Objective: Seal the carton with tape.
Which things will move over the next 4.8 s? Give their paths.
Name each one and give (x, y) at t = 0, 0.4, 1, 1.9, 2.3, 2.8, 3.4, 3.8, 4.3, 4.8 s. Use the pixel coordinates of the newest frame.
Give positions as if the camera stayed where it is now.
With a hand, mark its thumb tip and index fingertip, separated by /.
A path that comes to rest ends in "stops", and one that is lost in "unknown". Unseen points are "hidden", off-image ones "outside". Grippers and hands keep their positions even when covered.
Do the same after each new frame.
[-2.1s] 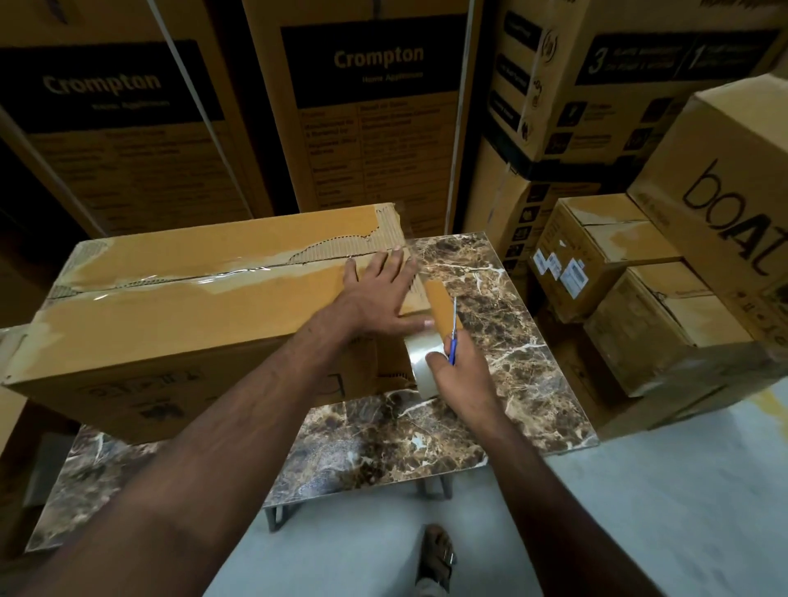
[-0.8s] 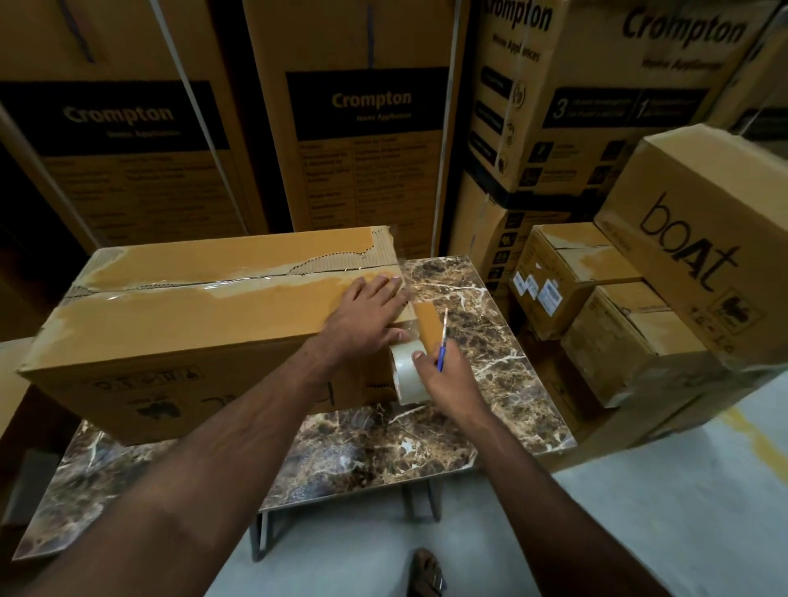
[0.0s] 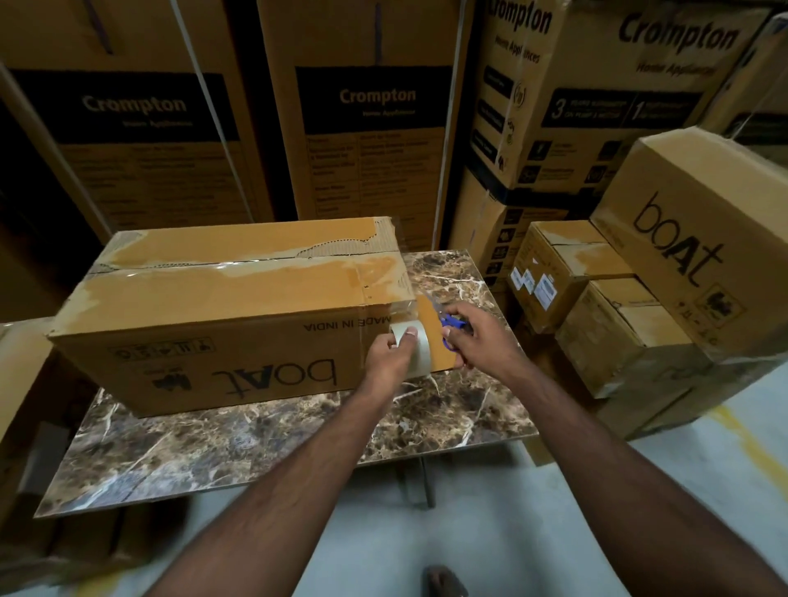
roll of clear tape: (412, 348) (411, 349) (414, 350) (412, 352) (409, 355) (413, 355) (411, 362) (415, 356) (396, 328) (360, 338)
blue-handled scissors: (451, 321) (460, 324) (454, 325) (439, 319) (444, 331) (437, 322) (423, 320) (422, 287) (388, 274) (352, 286)
left hand: (410, 326)/(404, 337) (396, 326)/(403, 340) (401, 332)/(406, 342) (394, 325)/(396, 326) (391, 324)/(396, 327) (396, 326)/(401, 328) (395, 330)/(399, 331) (402, 328)/(405, 330) (382, 283)/(390, 286) (349, 286)/(355, 283)
right hand: (446, 327)/(440, 317) (465, 331)/(450, 333) (467, 334)/(457, 332) (454, 321)/(442, 325) (457, 344)/(449, 339) (451, 329)/(441, 333) (435, 329)/(427, 331) (426, 312)/(425, 298) (400, 296)/(387, 275) (366, 302)/(351, 288)

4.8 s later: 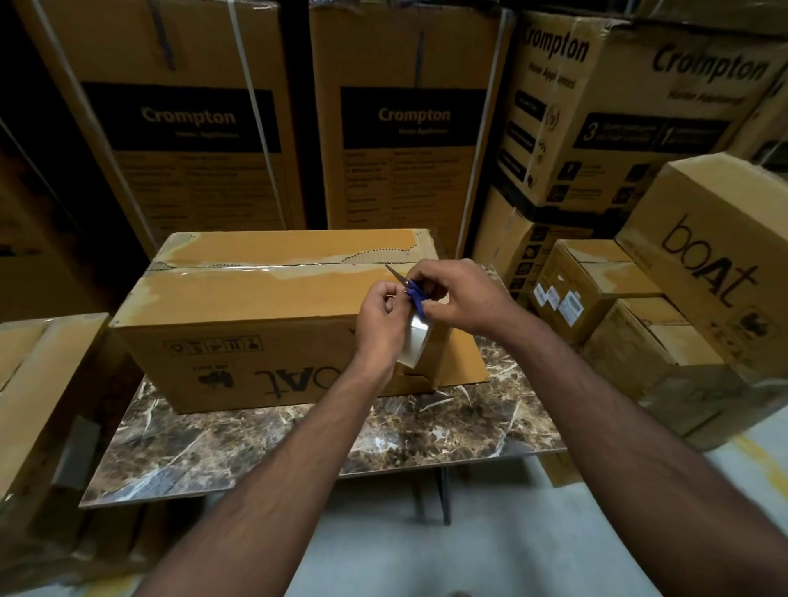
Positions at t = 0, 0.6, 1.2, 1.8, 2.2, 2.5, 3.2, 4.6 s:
roll of clear tape: (412, 341) (399, 277) (372, 206) (388, 215) (390, 214) (393, 201) (394, 215) (387, 222)
blue-handled scissors: (410, 289) (449, 251) (398, 208) (411, 227) (414, 230) (416, 218) (417, 231) (410, 239)
left hand: (404, 290)/(411, 287) (380, 250)/(403, 246) (398, 208)/(400, 208) (404, 242)/(408, 227) (404, 239)/(408, 228) (406, 229)/(409, 222) (406, 240)/(411, 228) (402, 260)/(405, 239)
right hand: (422, 306)/(409, 292) (441, 256)/(443, 228) (436, 231)/(440, 220) (423, 232)/(428, 232) (422, 223)/(426, 218) (455, 216)/(449, 218) (467, 269)/(452, 261) (410, 232)/(412, 219)

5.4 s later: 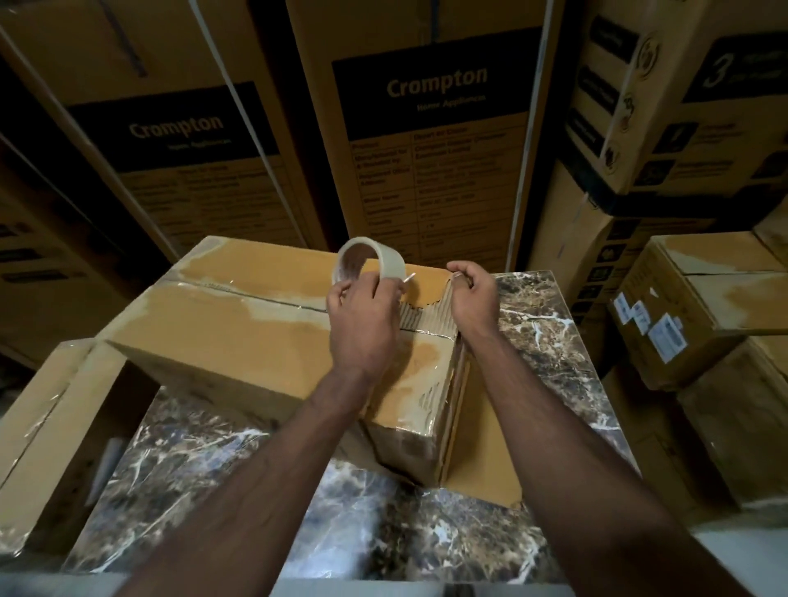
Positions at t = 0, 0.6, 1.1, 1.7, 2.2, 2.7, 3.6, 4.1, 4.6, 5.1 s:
long brown boAt carton: (289, 345) (313, 448) (308, 451) (291, 427) (281, 427) (275, 410) (266, 379) stops
roll of clear tape: (369, 270) (289, 404) (244, 399) (218, 421) (196, 409) (188, 407) (164, 341) (264, 411) (368, 392) (434, 355)
blue-handled scissors: (401, 283) (341, 454) (287, 431) (275, 437) (257, 425) (246, 426) (201, 357) (237, 401) (308, 363) (385, 319)
left hand: (388, 298)/(395, 289) (333, 476)/(333, 422) (281, 461)/(281, 427) (273, 463)/(272, 441) (252, 453)/(243, 420) (237, 452)/(241, 421) (203, 378)/(198, 361) (242, 369)/(242, 372) (330, 353)/(336, 346) (409, 310)/(408, 314)
right hand: (460, 276)/(449, 265) (446, 437)/(462, 425) (360, 462)/(389, 431) (322, 419)/(339, 374) (288, 470)/(299, 412) (273, 461)/(304, 409) (305, 422)/(346, 369) (252, 448)/(267, 369) (367, 424)/(378, 372) (430, 377)/(441, 346)

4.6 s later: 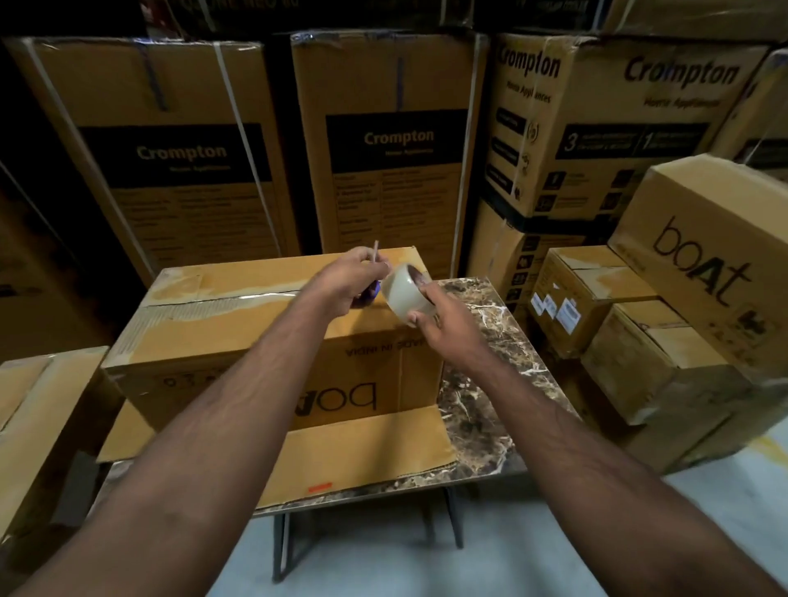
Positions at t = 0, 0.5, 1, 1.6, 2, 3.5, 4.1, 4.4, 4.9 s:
roll of clear tape: (409, 294) (443, 276) (438, 259) (437, 252) (436, 254) (436, 254) (436, 271) (451, 278) (446, 286)
blue-handled scissors: (372, 277) (408, 260) (412, 241) (416, 229) (410, 227) (410, 237) (409, 245) (416, 245) (412, 256)
left hand: (388, 267)/(389, 266) (425, 251)/(421, 259) (427, 234)/(422, 245) (419, 234)/(416, 240) (414, 232)/(410, 236) (415, 247)/(409, 251) (418, 250)/(402, 247) (422, 249)/(412, 248) (419, 260)/(406, 250)
right hand: (410, 312)/(413, 283) (442, 288)/(444, 274) (439, 282)/(449, 258) (431, 267)/(438, 256) (432, 246)/(435, 243) (433, 239)/(431, 247) (429, 276)/(434, 266) (444, 271)/(448, 266) (436, 279)/(442, 276)

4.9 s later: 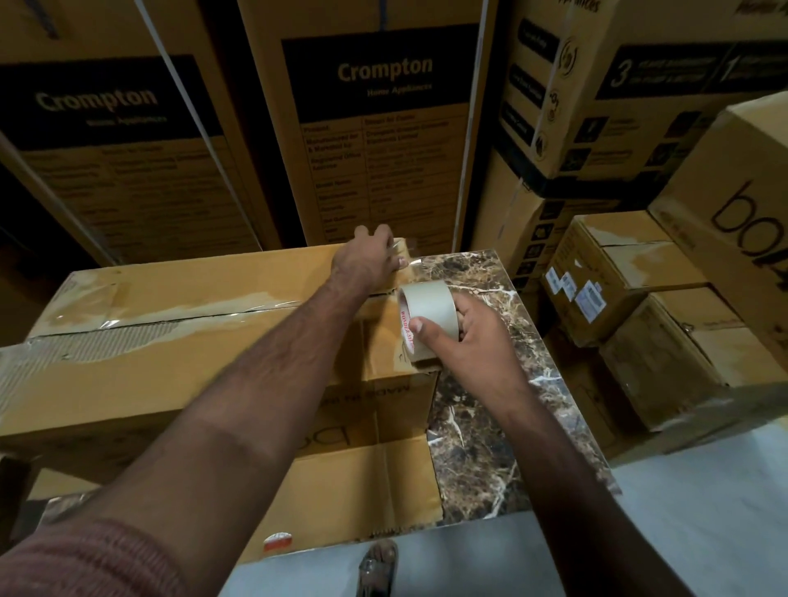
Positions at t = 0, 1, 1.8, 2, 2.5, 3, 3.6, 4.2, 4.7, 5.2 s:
roll of clear tape: (428, 320) (456, 392) (439, 441) (434, 445) (433, 458) (431, 445) (428, 501) (430, 496) (436, 453) (436, 456)
blue-handled scissors: (394, 250) (408, 293) (414, 324) (411, 368) hidden hidden (412, 425) (440, 453) (513, 437) (485, 415)
left hand: (403, 257)/(387, 241) (427, 320)/(407, 279) (431, 323)/(408, 331) (428, 392)/(411, 343) (432, 391)/(417, 334) (429, 393)/(413, 342) (417, 346)/(469, 386) (397, 378)/(449, 428) (432, 434)/(415, 408) (421, 427)/(423, 418)
right hand: (410, 318)/(424, 301) (451, 375)/(452, 372) (438, 415)/(436, 425) (437, 421)/(435, 426) (434, 424)/(441, 432) (430, 410)/(441, 424) (423, 418)/(408, 409) (444, 489)/(427, 451) (528, 451)/(503, 435) (504, 429)/(482, 421)

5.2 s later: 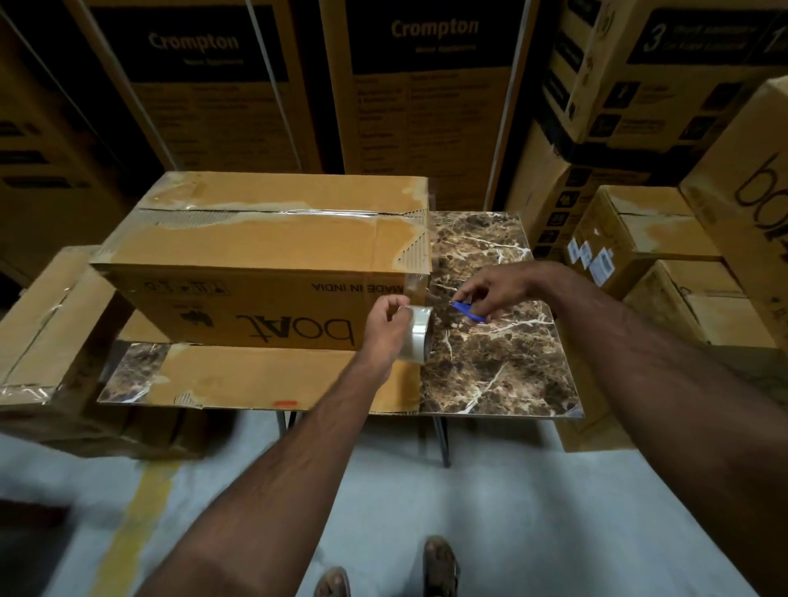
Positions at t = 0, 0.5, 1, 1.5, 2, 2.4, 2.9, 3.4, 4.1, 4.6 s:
roll of clear tape: (416, 334) (418, 336) (415, 351) (419, 332) (384, 339) (367, 322) (342, 256) (325, 158) (357, 168) (363, 163)
blue-handled scissors: (459, 306) (445, 304) (469, 312) (436, 283) (388, 288) (375, 284) (375, 222) (363, 172) (385, 177) (391, 173)
left hand: (406, 307)/(410, 303) (404, 303)/(410, 305) (411, 313)/(415, 323) (415, 290)/(418, 298) (388, 286)/(389, 295) (371, 273)/(378, 269) (346, 194)/(371, 217) (358, 160)/(361, 161) (374, 193)/(379, 180) (378, 185)/(381, 178)
right hand: (473, 317)/(457, 313) (463, 311)/(445, 308) (475, 323)/(465, 316) (434, 305)/(430, 285) (398, 308)/(381, 291) (382, 298)/(376, 273) (381, 236)/(385, 234) (385, 225)/(403, 208) (411, 169)/(408, 186) (416, 163)/(427, 170)

